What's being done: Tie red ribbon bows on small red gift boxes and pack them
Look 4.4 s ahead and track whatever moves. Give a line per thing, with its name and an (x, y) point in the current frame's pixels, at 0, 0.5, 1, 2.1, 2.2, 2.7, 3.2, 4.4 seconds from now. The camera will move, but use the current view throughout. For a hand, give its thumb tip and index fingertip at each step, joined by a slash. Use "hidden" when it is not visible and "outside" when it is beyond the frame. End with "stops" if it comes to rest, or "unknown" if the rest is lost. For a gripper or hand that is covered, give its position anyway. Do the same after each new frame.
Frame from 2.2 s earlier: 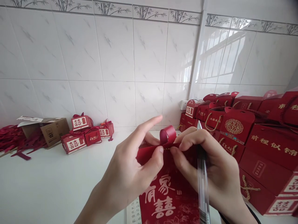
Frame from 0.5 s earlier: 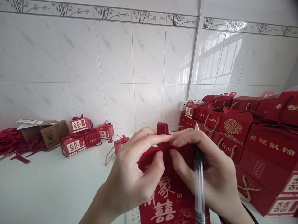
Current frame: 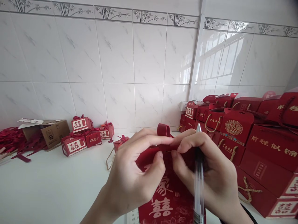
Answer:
red gift bag with white characters and strap handle: (168, 190) (167, 188) (169, 184) (166, 184) (167, 183) (166, 179) (169, 181) (170, 182)
clear pen with black grip: (199, 178) (200, 176) (199, 171) (198, 170) (198, 168) (193, 164) (198, 169) (201, 165)
left hand: (159, 153)/(174, 143) (159, 152)/(172, 143) (160, 150)/(171, 138) (159, 149)/(170, 133) (160, 149)/(170, 134) (158, 146)/(167, 133) (159, 148)/(169, 130) (160, 150)/(170, 132)
right hand: (175, 155)/(180, 157) (176, 152)/(180, 154) (175, 150)/(180, 152) (174, 150)/(180, 152) (174, 150)/(184, 154) (171, 147)/(177, 147) (171, 147)/(178, 151) (173, 149)/(183, 152)

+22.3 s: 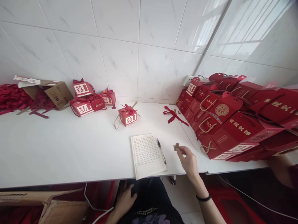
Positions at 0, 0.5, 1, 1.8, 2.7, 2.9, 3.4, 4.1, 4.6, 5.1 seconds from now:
tan strap with gold stud: (178, 148) (155, 166) (146, 176) (156, 152) (147, 145) (149, 144) (148, 134) (162, 132) (171, 132) (171, 133)
left hand: (134, 193)/(134, 186) (157, 171)/(155, 178) (152, 182)/(148, 196) (159, 150)/(154, 139) (134, 143)/(131, 148) (132, 144)/(130, 145) (135, 115)/(136, 115) (149, 103)/(152, 104) (158, 106)/(160, 107) (161, 105)/(161, 108)
right hand: (177, 147)/(177, 150) (157, 158)/(161, 162) (147, 172)/(150, 173) (155, 147)/(154, 151) (153, 140)/(153, 143) (153, 142)/(153, 143) (152, 146)/(149, 143) (169, 103)/(167, 104) (162, 105)/(160, 101) (163, 106)/(161, 102)

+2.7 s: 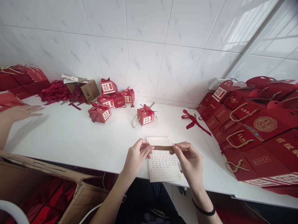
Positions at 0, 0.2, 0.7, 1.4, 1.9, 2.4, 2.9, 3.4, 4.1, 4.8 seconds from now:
tan strap with gold stud: (164, 148) (166, 148) (167, 137) (183, 138) (194, 140) (194, 141) (201, 142) (190, 142) (210, 98) (206, 105)
left hand: (154, 145)/(149, 149) (152, 145)/(150, 146) (159, 118)/(160, 118) (175, 106)/(180, 108) (185, 110)/(188, 113) (189, 110)/(189, 114) (194, 106)/(185, 112) (195, 108)/(184, 112) (187, 110)/(194, 103) (182, 107)/(189, 103)
right hand: (175, 146)/(174, 148) (176, 148)/(176, 149) (178, 154)/(178, 151) (199, 110)/(197, 110) (190, 111)/(189, 106) (191, 111)/(190, 107) (188, 110)/(191, 109) (192, 110)/(191, 109) (192, 106)/(194, 107) (190, 106)/(191, 109)

